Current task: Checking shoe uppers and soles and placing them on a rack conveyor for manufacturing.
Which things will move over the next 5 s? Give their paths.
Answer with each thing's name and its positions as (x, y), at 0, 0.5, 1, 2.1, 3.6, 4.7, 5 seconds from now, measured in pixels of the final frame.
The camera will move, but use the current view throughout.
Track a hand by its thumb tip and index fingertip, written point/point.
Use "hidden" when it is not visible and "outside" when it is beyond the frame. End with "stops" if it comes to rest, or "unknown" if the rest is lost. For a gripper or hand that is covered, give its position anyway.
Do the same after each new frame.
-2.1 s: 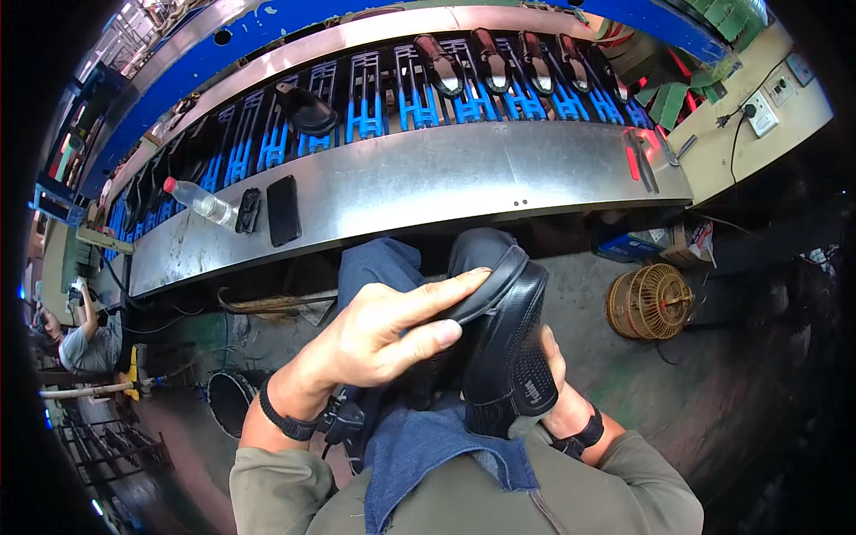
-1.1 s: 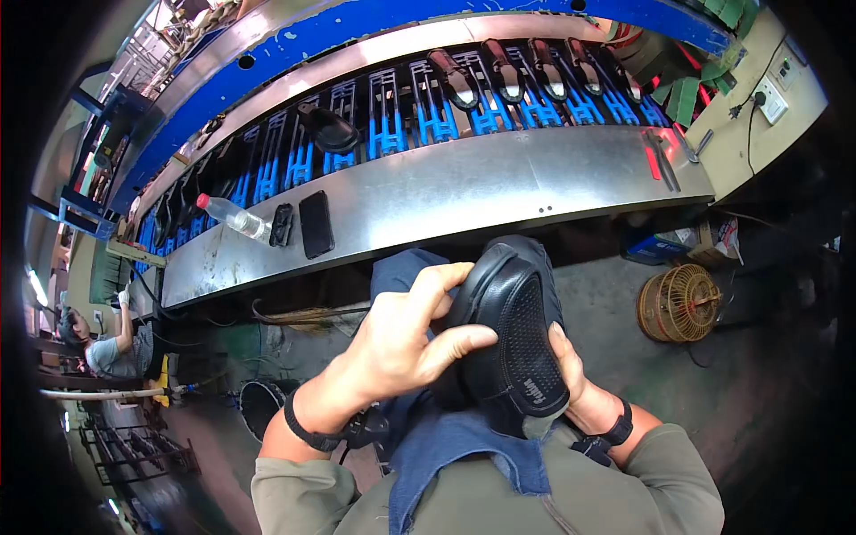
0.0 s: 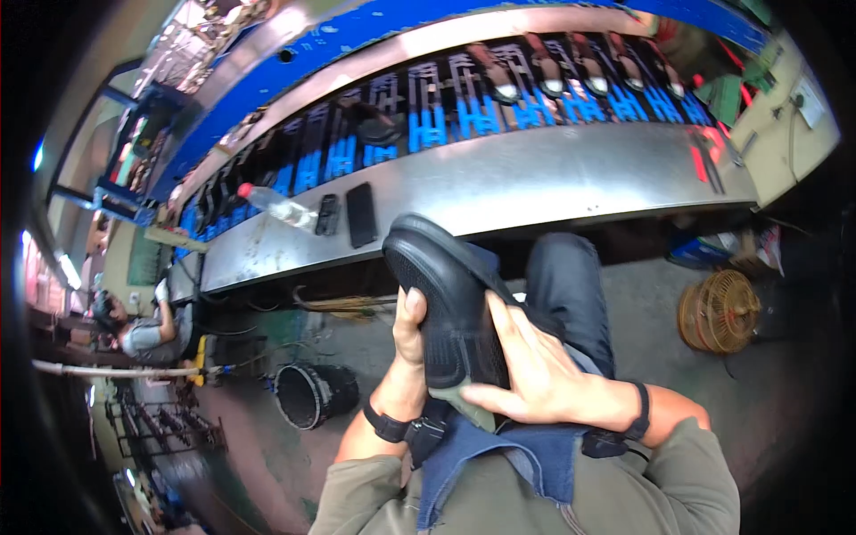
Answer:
black leather shoe on green last: (452, 310) (446, 352) (451, 352) (508, 307) (506, 294) (585, 296) (506, 168)
left hand: (413, 289)/(452, 263) (408, 338)/(462, 291) (385, 320)/(459, 301) (489, 419)/(496, 409) (494, 287)/(501, 252) (565, 336)/(559, 282) (507, 176)/(491, 174)
right hand: (471, 388)/(492, 298) (478, 336)/(449, 280) (484, 369)/(473, 303) (535, 417)/(542, 408) (530, 276)/(496, 263) (636, 256)/(607, 271) (571, 124)/(550, 140)

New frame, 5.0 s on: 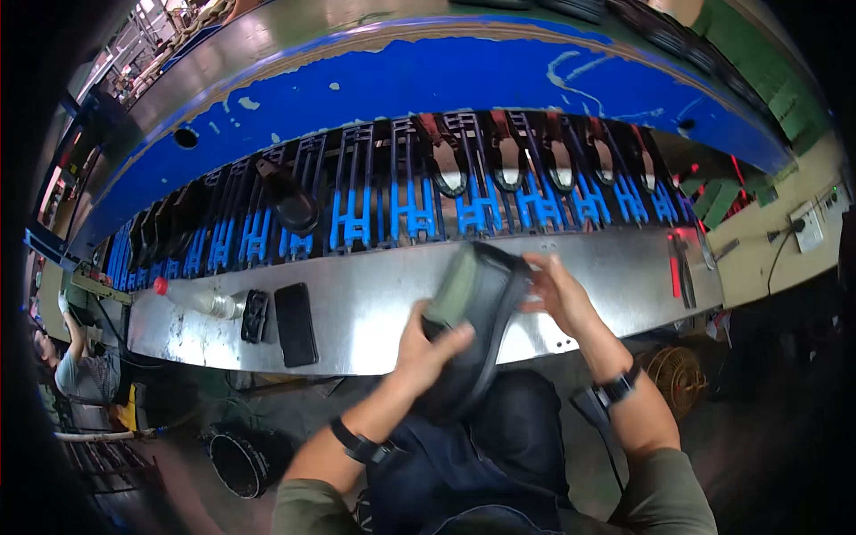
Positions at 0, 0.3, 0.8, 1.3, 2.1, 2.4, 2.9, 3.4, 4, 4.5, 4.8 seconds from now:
black leather shoe on green last: (471, 328) (365, 220) (341, 202) stops
black shoe upper on green last: (441, 154) (473, 193) (538, 282) (555, 294) (543, 519) (543, 509) outside outside outside outside (598, 534)
black rubber sole: hidden hidden outside (647, 5) (422, 461) (426, 498) outside outside outside (526, 526) (567, 493)
left hand: (469, 329)/(446, 308) (367, 202)/(341, 179) (499, 248)/(520, 205) (644, 33)/(625, 7) (381, 403)/(366, 384) (364, 444)/(409, 423) (405, 506)/(479, 484) outside/(531, 522) outside/(542, 529) outside/(552, 529) outside/(574, 499)
right hand: (551, 254)/(519, 260) (426, 196)/(441, 166) (556, 330)/(573, 292) (546, 336)/(573, 309) (557, 447)/(557, 423) (591, 475)/(531, 470) (555, 527)/(498, 498) outside/(505, 513) outside/(509, 515) (570, 511)/(516, 494) (604, 476)/(544, 460)

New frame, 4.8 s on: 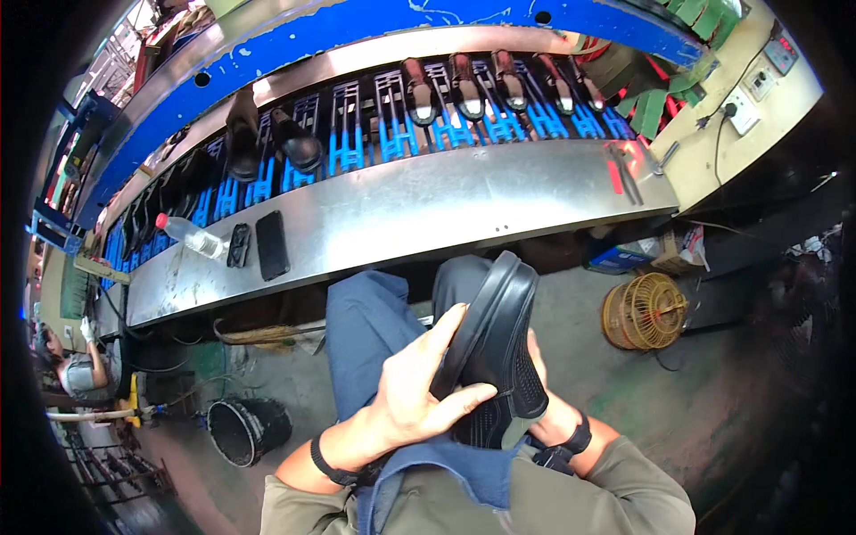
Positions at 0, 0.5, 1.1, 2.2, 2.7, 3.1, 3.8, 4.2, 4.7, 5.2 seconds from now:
black shoe upper on green last: (502, 354) (493, 360) (349, 349) (396, 385) (414, 322) (419, 289) (419, 255) (425, 323) (404, 332) (500, 287)
black rubber sole: (475, 328) (471, 324) (365, 299) (400, 430) (422, 339) (436, 338) (423, 284) (423, 345) (426, 292) (519, 320)
left hand: (490, 390)/(462, 306) (454, 371)/(462, 302) (326, 333)/(349, 295) (370, 325)/(401, 334) (407, 280)/(410, 279) (436, 392)/(440, 374) (409, 282)/(407, 269) (399, 297)/(413, 265) (354, 295)/(401, 282) (489, 341)/(484, 285)
right hand: (528, 325)/(466, 319) (514, 321)/(460, 327) (404, 396)/(409, 353) (405, 399)/(356, 355) (420, 281)/(424, 282) (471, 384)/(470, 360) (428, 286)/(438, 260) (428, 298)/(411, 289) (436, 337)/(432, 279) (565, 247)/(529, 274)

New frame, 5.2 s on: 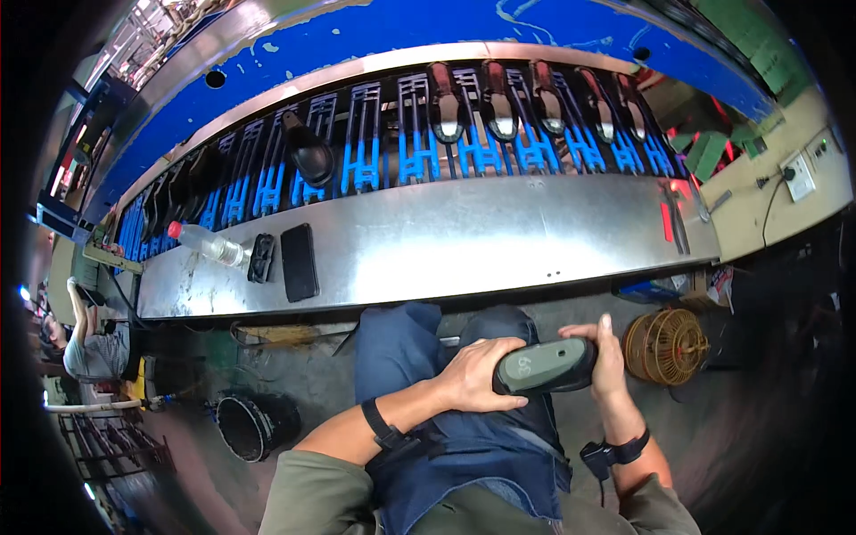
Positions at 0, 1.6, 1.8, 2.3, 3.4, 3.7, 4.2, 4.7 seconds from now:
black shoe upper on green last: (543, 368) hidden hidden (344, 146) stops
black shoe upper on green last: (445, 102) (570, 201) (569, 201) (612, 264) (520, 497) (555, 527) (564, 514) (566, 501)
black rubber sole: hidden outside outside (409, 378) (446, 440) (490, 470) (489, 450) (492, 459)
left hand: (519, 402)/(520, 344) outside (655, 9)/outside (475, 436)/(467, 429) (382, 401)/(463, 385) (461, 471)/(520, 419) (484, 478)/(529, 415) (520, 508)/(531, 440)
right hand: (608, 316)/(566, 334) (565, 252)/(581, 228) (562, 253)/(582, 228) (605, 241)/(624, 210) (547, 455)/(495, 424) (569, 470)/(500, 433) (570, 462)/(503, 432) (568, 451)/(504, 426)

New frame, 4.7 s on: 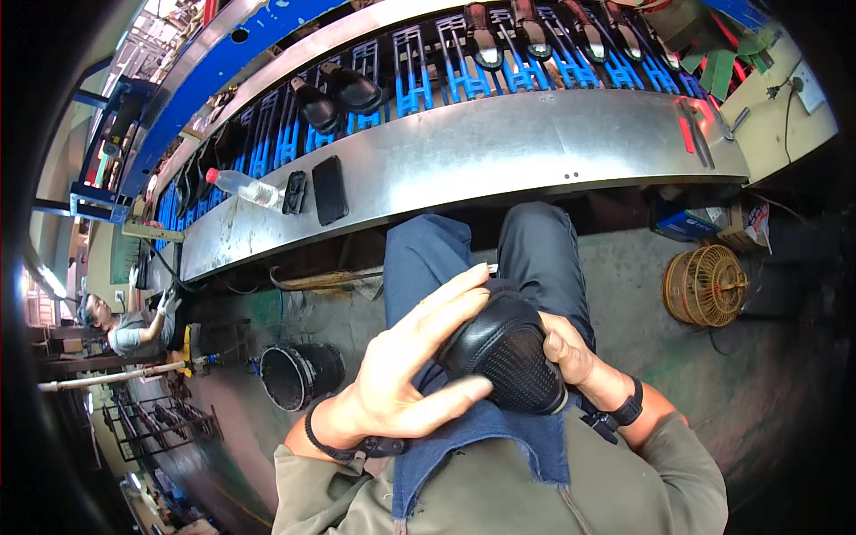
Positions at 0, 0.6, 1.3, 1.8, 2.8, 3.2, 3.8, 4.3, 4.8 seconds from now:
black shoe upper on green last: (506, 353) (570, 316) (549, 299) (390, 327) (463, 281) (488, 284) (502, 251) (496, 205) (502, 213)
black rubber sole: (461, 334) (532, 277) (523, 269) (422, 282) (492, 240) (485, 286) (516, 297) (501, 229) (517, 260)
left hand: (482, 389)/(480, 288) (540, 344)/(516, 249) (529, 348)/(504, 243) (356, 292)/(402, 252) (422, 224)/(462, 226) (420, 217)/(446, 213) (505, 359)/(516, 346) (492, 234)/(486, 225) (490, 258)/(494, 227)
right hand: (553, 338)/(497, 321) (599, 284)/(531, 275) (585, 267)/(520, 260) (460, 311)/(457, 256) (498, 360)/(462, 341) (483, 206)/(477, 211) (547, 347)/(550, 329) (504, 235)/(517, 210) (533, 210)/(506, 199)

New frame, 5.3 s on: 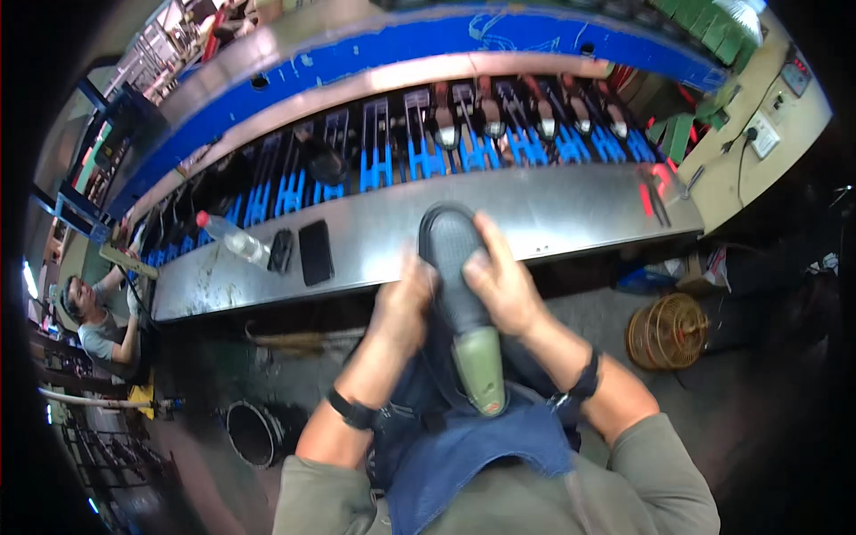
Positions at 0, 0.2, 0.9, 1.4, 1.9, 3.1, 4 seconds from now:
black shoe upper on green last: (461, 305) (453, 348) (457, 225) (375, 153) (355, 145) stops
black shoe upper on green last: (444, 115) (444, 115) (444, 115) (452, 133) (502, 199) (546, 367) (523, 399)
black rubber sole: (431, 301) (483, 349) (482, 229) hidden hidden hidden hidden
black rubber sole: hidden hidden hidden hidden outside (401, 389) (472, 380)
left hand: (420, 262)/(431, 256) (437, 313)/(446, 292) (448, 235)/(441, 230) (384, 156)/(370, 148) outside (317, 338)/(394, 322) (452, 369)/(491, 350)
right hand: (471, 266)/(480, 222) (463, 331)/(469, 277) (526, 191)/(509, 199) (451, 143)/(452, 123) (531, 253)/(546, 221) (583, 343)/(539, 354) (538, 404)/(499, 402)

